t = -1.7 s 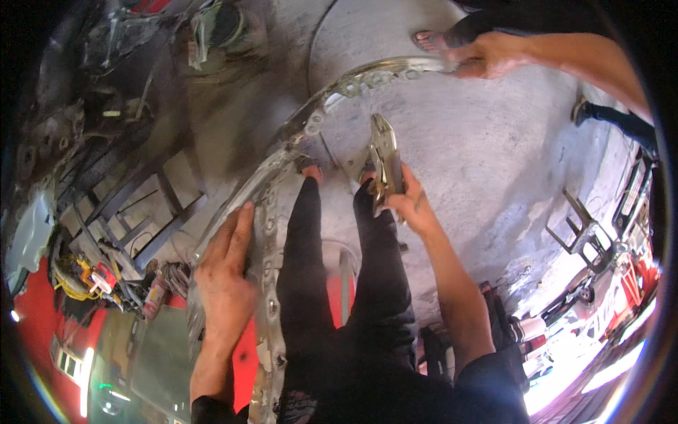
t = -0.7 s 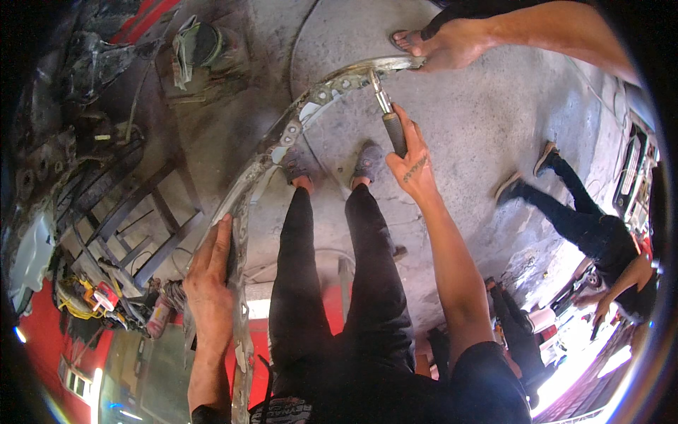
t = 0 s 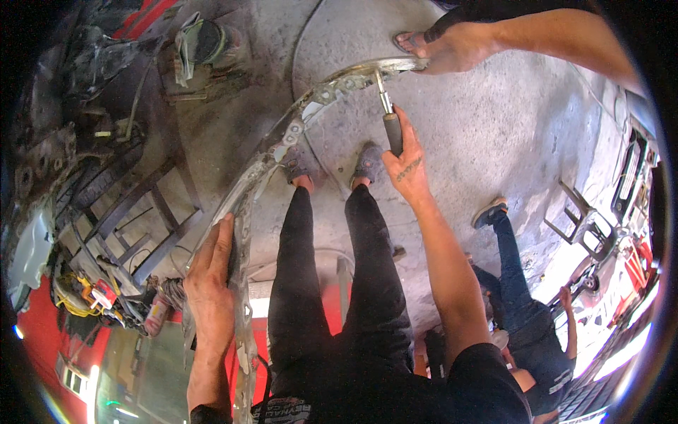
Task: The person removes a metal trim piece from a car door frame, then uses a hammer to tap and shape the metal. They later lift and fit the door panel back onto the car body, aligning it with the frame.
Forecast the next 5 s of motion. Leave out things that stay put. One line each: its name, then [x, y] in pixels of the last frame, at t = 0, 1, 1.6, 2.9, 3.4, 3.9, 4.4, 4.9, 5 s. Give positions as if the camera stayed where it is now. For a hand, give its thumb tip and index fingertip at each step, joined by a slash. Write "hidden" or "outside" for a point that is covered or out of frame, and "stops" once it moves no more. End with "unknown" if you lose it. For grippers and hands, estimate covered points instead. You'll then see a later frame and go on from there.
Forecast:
locking pliers with dark grip: [388, 110] [388, 113] [385, 111] [400, 111] [397, 112] [407, 110] [418, 108] stops
right hand: [393, 153]/[398, 108] [390, 161]/[401, 119] [389, 154]/[400, 109] [400, 148]/[408, 113] [396, 160]/[405, 125] [401, 149]/[413, 114] [408, 148]/[421, 112] [412, 149]/[419, 124] [414, 152]/[420, 128]

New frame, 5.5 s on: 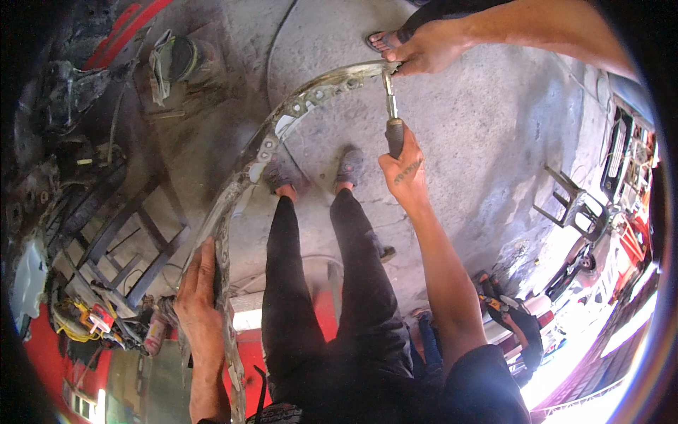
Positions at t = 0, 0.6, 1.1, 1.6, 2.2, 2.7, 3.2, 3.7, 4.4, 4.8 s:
locking pliers with dark grip: [393, 114] [386, 112] [386, 112] [378, 114] [378, 112] [374, 201] [372, 348] outside [96, 298] [104, 305]
silver car quarter panel: [233, 191] [233, 193] [235, 195] [233, 194] [231, 195] [227, 208] [215, 212] [191, 285] [196, 275] [201, 244]
left hand: [209, 292]/[206, 239] [209, 292]/[207, 238] [205, 290]/[208, 238] [208, 289]/[206, 236] [209, 289]/[205, 235] [210, 280]/[203, 229] [165, 258]/[162, 239] [209, 266]/[206, 251] [253, 325]/[247, 300] [258, 263]/[242, 237]
right hand: [387, 156]/[398, 123] [381, 154]/[388, 120] [386, 159]/[389, 132] [378, 155]/[386, 120] [380, 158]/[383, 125] [377, 234]/[376, 222] [401, 366]/[388, 346] outside [116, 304]/[95, 287] [125, 347]/[102, 335]

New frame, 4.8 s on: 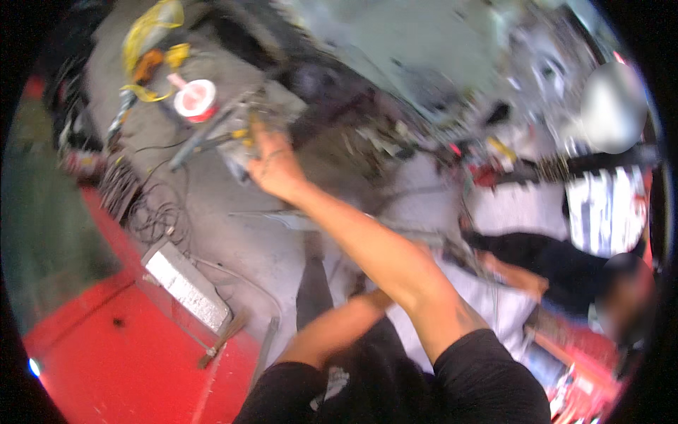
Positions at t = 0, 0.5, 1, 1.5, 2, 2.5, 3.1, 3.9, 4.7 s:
silver car quarter panel: [376, 228] [409, 242] [412, 252] [397, 262] [438, 319] [439, 325] [445, 325] [439, 323] [452, 343]
left hand: [422, 264]/[424, 251] [399, 241]/[403, 230] [398, 244]/[399, 237] [374, 244]/[366, 236] [383, 264]/[361, 249] [353, 247]/[361, 215] [354, 240]/[355, 212] [339, 228]/[338, 209] [412, 326]/[411, 310]
right hand: [253, 164]/[261, 125] [440, 319]/[442, 305] [429, 347]/[429, 338] [425, 345]/[427, 336] [478, 328]/[500, 318] [491, 339]/[496, 336] [512, 357]/[519, 349] [522, 367]/[524, 362] [502, 342]/[512, 340]

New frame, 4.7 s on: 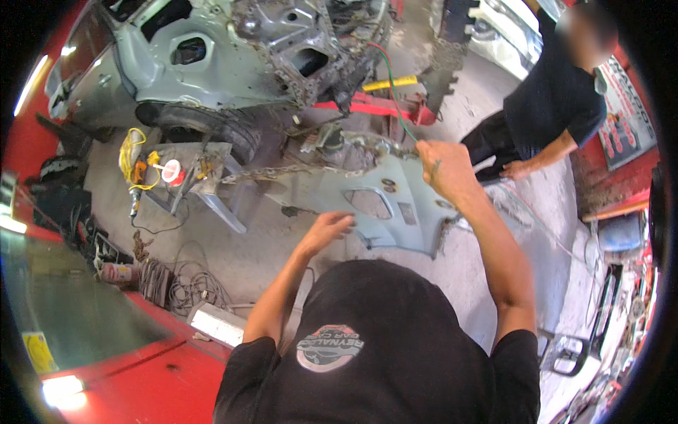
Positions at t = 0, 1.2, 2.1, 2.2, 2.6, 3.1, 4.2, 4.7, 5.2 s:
silver car quarter panel: [360, 193] [372, 199] [407, 201] [415, 201] [430, 199] [437, 196] [457, 197] [439, 170] [408, 169]
left hand: [349, 219]/[352, 214] [447, 206]/[443, 200] [452, 189]/[449, 194] [457, 185]/[454, 191] [470, 184]/[466, 189] [482, 188]/[478, 190] [490, 145]/[491, 146] [370, 247]/[368, 235] [319, 297]/[317, 290]
right hand: [425, 168]/[426, 156] [414, 191]/[416, 179] [483, 260]/[480, 252] [490, 256]/[489, 249] [496, 257]/[500, 252] [508, 257]/[510, 255] [506, 220]/[507, 217] [482, 164]/[474, 160] [451, 153]/[446, 145]

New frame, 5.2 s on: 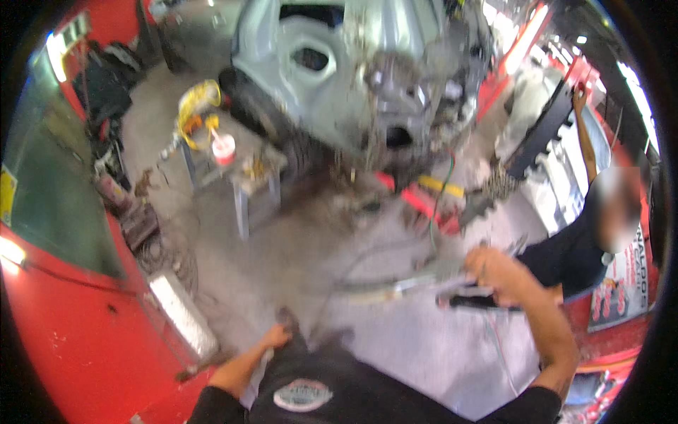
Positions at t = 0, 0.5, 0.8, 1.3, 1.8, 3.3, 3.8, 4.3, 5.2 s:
silver car quarter panel: [434, 276] [410, 257] [378, 243] [395, 208] [409, 132] [326, 36] [320, 36] [329, 37] [322, 30]
left hand: [290, 337]/[290, 329] [327, 289]/[331, 287] [339, 264]/[367, 267] [353, 241]/[383, 245] [356, 160]/[377, 167] [302, 53]/[313, 61] [302, 52]/[310, 62] [307, 52]/[316, 64] [298, 51]/[310, 60]
right hand: [473, 278]/[472, 270] [558, 204]/[562, 164] [572, 193]/[571, 149] [633, 133]/[633, 109] [634, 120]/[630, 117] outside/[438, 4] outside outside outside

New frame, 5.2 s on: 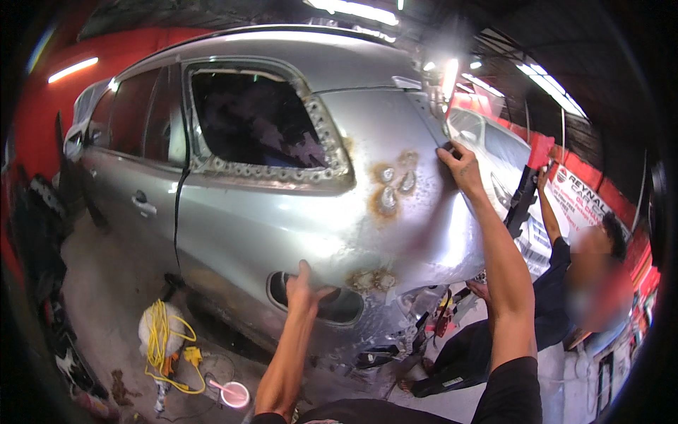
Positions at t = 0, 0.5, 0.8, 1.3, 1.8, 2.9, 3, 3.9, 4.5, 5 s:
silver car quarter panel: [328, 223] [326, 224] [326, 225] [324, 229] [308, 239] [296, 234] [295, 234] [305, 235] [303, 234] [306, 239]
silver rear car door: [144, 201] [144, 201] [144, 201] [144, 201] [144, 201] [144, 201] [144, 201] [169, 225] [154, 229] [155, 226]
left hand: [303, 260]/[315, 262] [305, 258]/[315, 260] [308, 256]/[315, 262] [313, 252]/[322, 260] [311, 250]/[320, 261] [176, 232]/[175, 231] [165, 218]/[154, 207] [164, 219]/[156, 211] [147, 228]/[141, 217] [149, 228]/[143, 217]
right hand: [438, 150]/[447, 144] [441, 145]/[447, 136] [448, 143]/[451, 133] [453, 142]/[458, 127] [316, 309]/[318, 304] [269, 267]/[281, 263] [276, 266]/[289, 265] [283, 271]/[296, 269] [279, 271]/[294, 267] [276, 271]/[290, 267]

